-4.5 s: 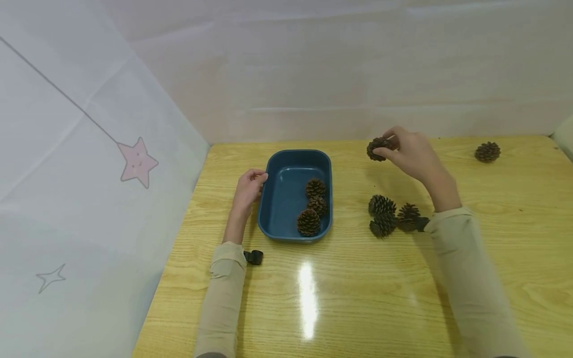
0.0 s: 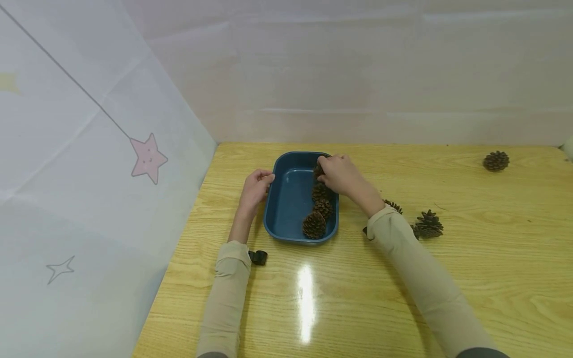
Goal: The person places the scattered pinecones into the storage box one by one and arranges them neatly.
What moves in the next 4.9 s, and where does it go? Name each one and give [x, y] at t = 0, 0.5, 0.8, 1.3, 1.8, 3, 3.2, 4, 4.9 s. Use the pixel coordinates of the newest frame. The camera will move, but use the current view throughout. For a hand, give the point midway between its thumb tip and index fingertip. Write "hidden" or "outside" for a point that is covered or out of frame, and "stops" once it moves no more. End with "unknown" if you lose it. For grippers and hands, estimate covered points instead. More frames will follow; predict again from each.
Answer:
open-scaled brown pinecone: [428, 225] [428, 225] [428, 225] [428, 225] [428, 225] [428, 225] [459, 217] [463, 189] [466, 178]
right hand: [311, 172] [311, 173] [325, 170] [356, 167] [383, 171] [425, 204] [422, 207] [425, 192] [426, 177]

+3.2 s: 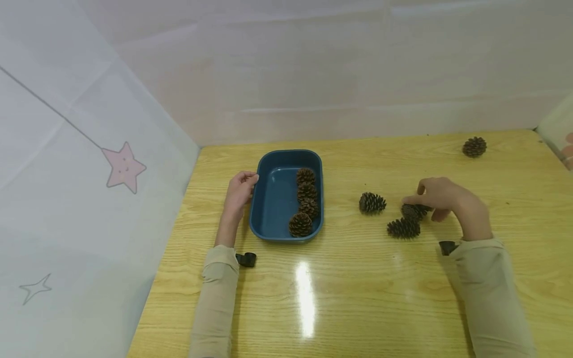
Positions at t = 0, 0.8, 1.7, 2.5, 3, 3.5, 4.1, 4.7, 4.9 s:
open-scaled brown pinecone: [415, 210] [419, 182] [421, 170] [425, 163] [427, 160] [428, 158] [425, 156] [424, 153] [421, 152]
right hand: [404, 198] [407, 184] [407, 168] [411, 157] [412, 156] [416, 150] [413, 152] stops

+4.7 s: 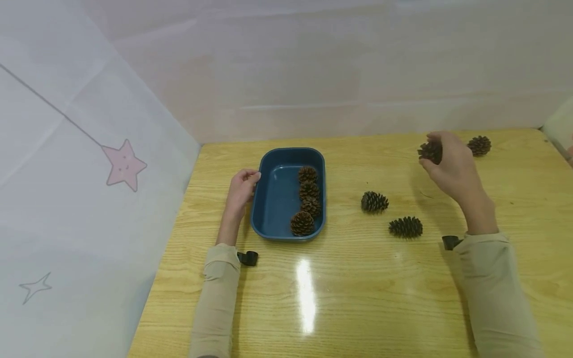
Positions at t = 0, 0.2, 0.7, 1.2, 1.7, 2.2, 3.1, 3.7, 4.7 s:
open-scaled brown pinecone: [431, 153] [428, 152] [420, 147] [414, 141] [408, 135] [399, 131] [380, 135] [368, 138] [352, 143]
right hand: [418, 149] [414, 148] [406, 140] [402, 133] [397, 125] [387, 123] [370, 126] [359, 130] [345, 133]

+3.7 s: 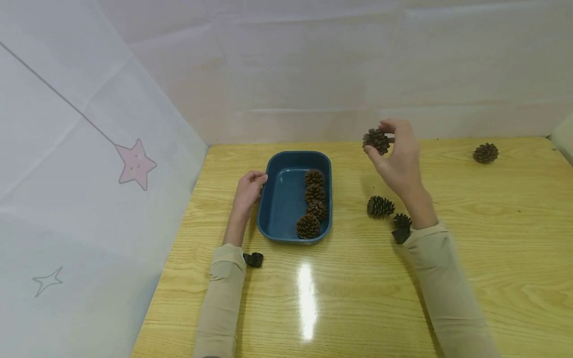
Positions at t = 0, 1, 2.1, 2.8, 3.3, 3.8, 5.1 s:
open-scaled brown pinecone: [376, 142] [360, 147] [346, 154] [332, 162] [321, 171] [307, 185] [288, 221]
right hand: [367, 134] [353, 137] [333, 148] [316, 160] [305, 168] [289, 185] [274, 226]

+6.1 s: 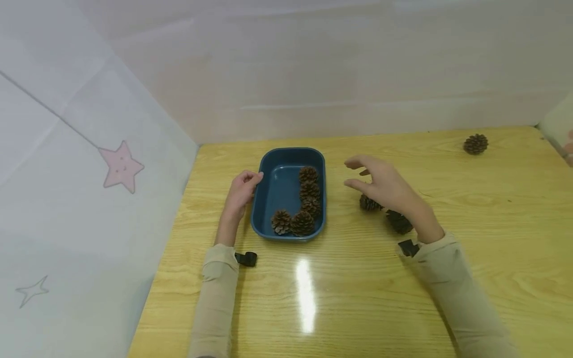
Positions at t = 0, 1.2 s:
right hand: [337, 173] [478, 134]

